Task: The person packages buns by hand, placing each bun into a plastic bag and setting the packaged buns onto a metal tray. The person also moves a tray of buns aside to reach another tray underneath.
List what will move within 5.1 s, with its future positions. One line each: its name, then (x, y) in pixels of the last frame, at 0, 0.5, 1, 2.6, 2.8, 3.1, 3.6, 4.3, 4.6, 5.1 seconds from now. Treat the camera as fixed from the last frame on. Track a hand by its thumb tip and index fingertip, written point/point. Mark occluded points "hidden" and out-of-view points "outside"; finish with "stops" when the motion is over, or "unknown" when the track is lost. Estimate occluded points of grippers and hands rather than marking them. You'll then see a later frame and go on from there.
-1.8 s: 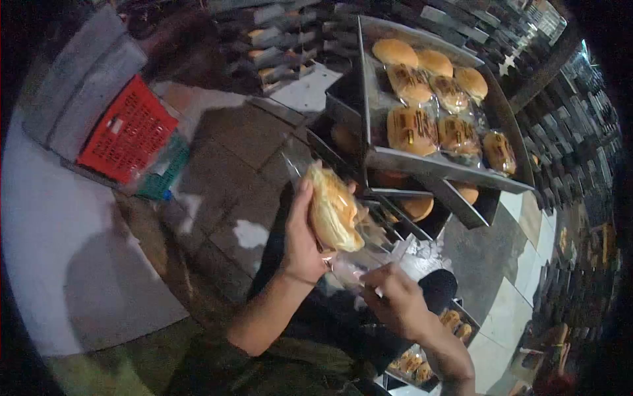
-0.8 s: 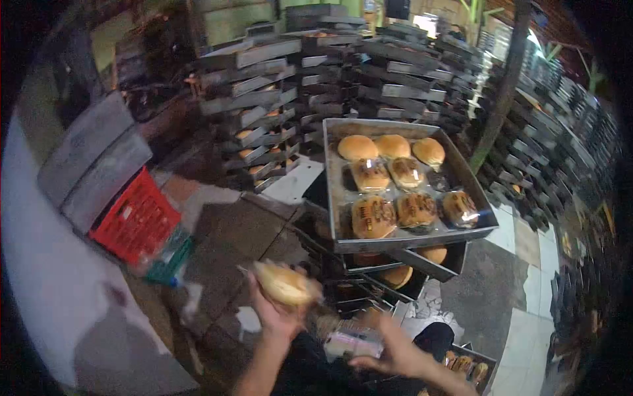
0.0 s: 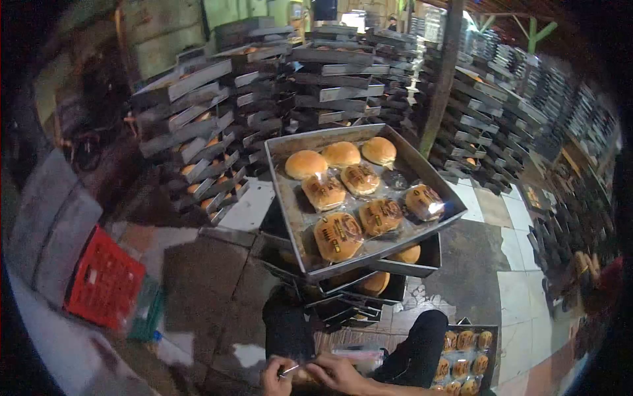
bun in printed plastic wrapper: (304, 377) (288, 358) (396, 161) hidden (397, 170) stops
round golden bun: (306, 164) (306, 164) (306, 164) (314, 161) (307, 155) (374, 202) (369, 378) (298, 358) (411, 338) (284, 325)
clear printed plastic bag: hidden hidden hidden (257, 294) (296, 290) (311, 300) (330, 368) (293, 341) (421, 331) (292, 324)
left hand: (283, 369)/(287, 372) (270, 374)/(272, 379) (235, 386)/(253, 382) (262, 307)/(266, 303) (260, 307)/(264, 304) (266, 318)/(270, 316) (292, 357)/(298, 354) (239, 339)/(249, 312) (337, 356)/(338, 331) (247, 327)/(276, 311)
right hand: (315, 372)/(320, 371) (329, 360)/(329, 360) (441, 163)/(454, 156) (288, 139)/(295, 140) (301, 154)/(305, 147) (379, 183)/(364, 178) (379, 374)/(377, 348) outside/(313, 353) (341, 395)/(339, 340) outside

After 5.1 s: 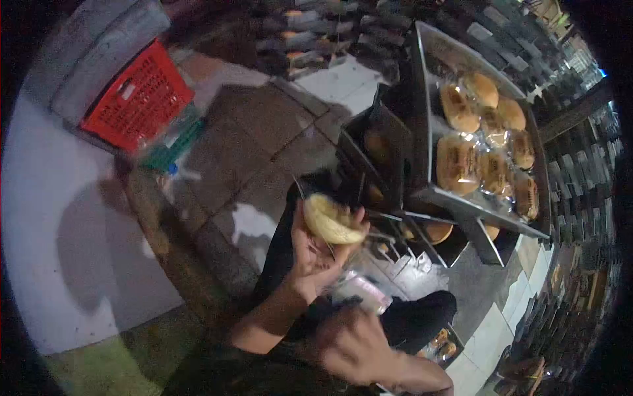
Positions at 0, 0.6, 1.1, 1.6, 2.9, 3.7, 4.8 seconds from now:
round golden bun: (332, 221) (340, 217) (316, 294) (312, 298) (444, 63) stops
round golden bun: (483, 90) (483, 90) (483, 90) (483, 90) (483, 90) (483, 90) (524, 86)
clear printed plastic bag: (332, 221) (340, 221) (316, 291) (312, 296) (444, 63) stops
clear printed plastic bag: hidden hidden hidden hidden hidden (405, 313) (362, 185)
left hand: (297, 205)/(341, 201) (324, 200)/(358, 195) (289, 275)/(295, 269) (293, 280)/(294, 276) (306, 263)/(312, 264) (374, 299)/(379, 295) (325, 219)/(345, 227)
right hand: (329, 345)/(333, 338) (372, 368)/(362, 361) (348, 291)/(348, 276) (345, 287)/(345, 288) (401, 280)/(400, 274) (461, 298)/(461, 294) (544, 85)/(527, 79)

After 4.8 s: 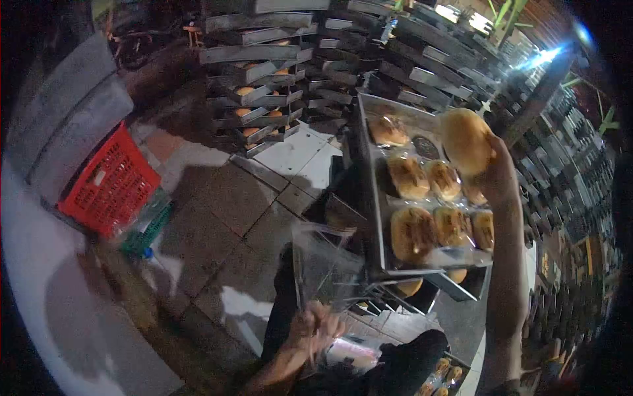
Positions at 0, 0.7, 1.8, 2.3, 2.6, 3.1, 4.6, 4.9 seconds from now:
round golden bun: (466, 141) (418, 365) (324, 309) (321, 302) (290, 284) (302, 368) (297, 343) (326, 338)
clear printed plastic bag: (326, 277) (347, 351) (327, 306) (322, 295) (290, 278) (303, 363) (296, 342) (322, 336)
left hand: (300, 311)/(319, 315) (346, 354)/(339, 353) (291, 301)/(327, 296) (287, 304)/(312, 285) (273, 296)/(297, 285) (286, 350)/(283, 348) (269, 355)/(256, 351) (265, 364)/(250, 348)
right hand: (486, 136)/(468, 133) (462, 357)/(451, 341) (338, 365)/(345, 357) (358, 375)/(364, 367) outside (321, 347)/(316, 350) (337, 354)/(341, 356) (344, 373)/(367, 338)

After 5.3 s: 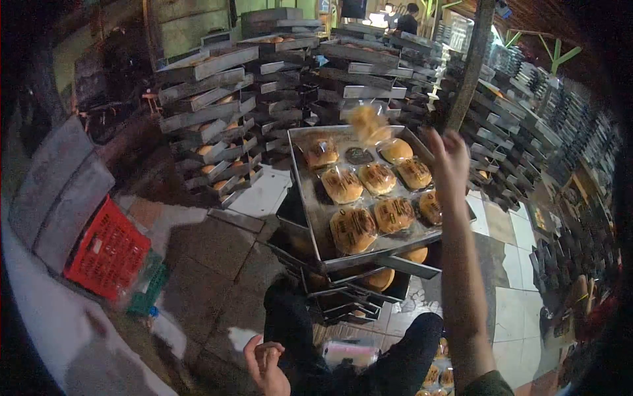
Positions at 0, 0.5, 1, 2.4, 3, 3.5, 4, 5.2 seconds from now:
round golden bun: (368, 123) (356, 146) stops
round golden bun: (396, 150) (396, 150) (396, 150) (393, 278) (326, 343) (300, 339) (283, 309) (303, 361)
clear printed plastic bag: (368, 123) (356, 146) stops
clear printed plastic bag: hidden hidden (357, 325) (335, 296) (318, 315) (284, 325) (278, 308) (298, 356)
left hand: (269, 349)/(266, 339) (326, 331)/(320, 325) (336, 342)/(340, 336) (324, 316)/(327, 314) (303, 341)/(310, 301) (292, 335)/(295, 310) (259, 304)/(283, 294) (267, 351)/(282, 342)
right hand: (435, 140)/(441, 137) (347, 368)/(341, 356) (402, 312)/(399, 310) (411, 269)/(405, 240) outside/(326, 346) (289, 376)/(293, 324) outside (312, 354)/(317, 327)

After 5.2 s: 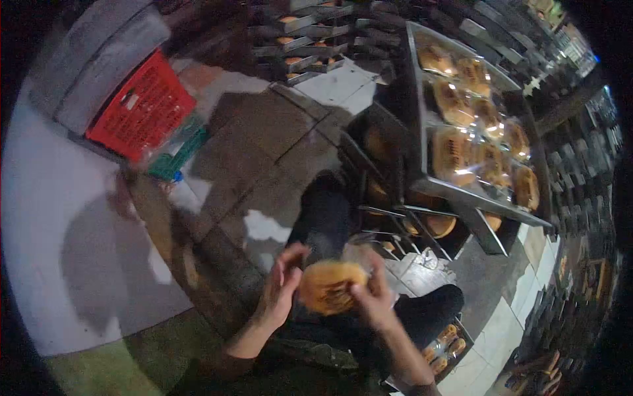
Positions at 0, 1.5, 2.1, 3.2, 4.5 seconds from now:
bun in printed plastic wrapper: (516, 140) (516, 140) (528, 164) (442, 394) outside
round golden bun: (436, 59) (436, 59) (452, 67) (466, 342) (458, 340)
round golden bun: (474, 75) (474, 75) (490, 91) (465, 368) (459, 364)
round golden bun: (332, 287) (433, 257) (549, 132) (463, 387) (453, 382)
square metal baking tray: (477, 126) (477, 126) (487, 150) (437, 367) (452, 361)
clear printed plastic bag: (436, 59) (436, 59) (457, 68) (469, 344) (469, 353)
clear printed plastic bag: (474, 75) (474, 75) (494, 92) (467, 370) (467, 376)
clear printed plastic bag: (332, 282) (464, 258) (567, 143) (470, 391) (459, 394)
left hand: (299, 263)/(319, 257) (243, 276)/(266, 262) (423, 163)/(417, 132) (418, 341)/(416, 332) (351, 269)/(351, 260)
right hand: (352, 287)/(367, 253) (430, 283)/(484, 240) (546, 224)/(540, 217) outside (351, 303)/(350, 287)

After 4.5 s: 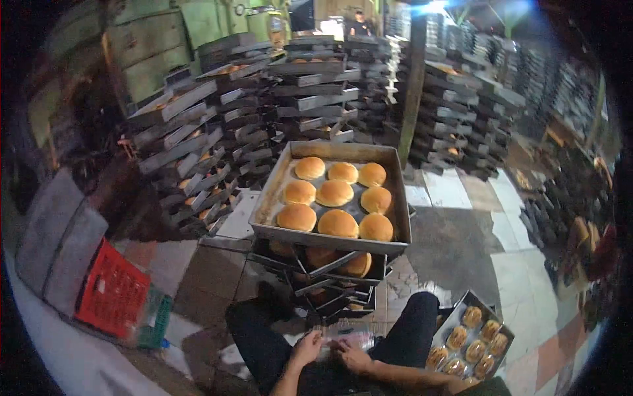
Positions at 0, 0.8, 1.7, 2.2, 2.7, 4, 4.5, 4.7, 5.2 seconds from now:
round golden bun: (338, 225) (338, 225) (371, 218) (342, 298) (281, 299) (312, 324) (298, 359) (304, 362) (283, 341)
clear printed plastic bag: (334, 344) (331, 309) (316, 289) (313, 289) (271, 286) (298, 313) (288, 348) (298, 354) (277, 331)
left hand: (319, 337)/(317, 331) (317, 320)/(315, 320) (293, 298)/(292, 296) (290, 297)/(279, 286) (245, 284)/(280, 272) (253, 325)/(264, 314) (269, 342)/(269, 340) (279, 346)/(280, 347) (255, 322)/(254, 322)
right hand: (341, 359)/(332, 350) (354, 285)/(355, 282) (355, 201)/(356, 195) (347, 300)/(351, 283) (299, 337)/(287, 310) (305, 317)/(305, 287) (294, 336)/(296, 333) (308, 343)/(308, 348) (293, 299)/(300, 305)

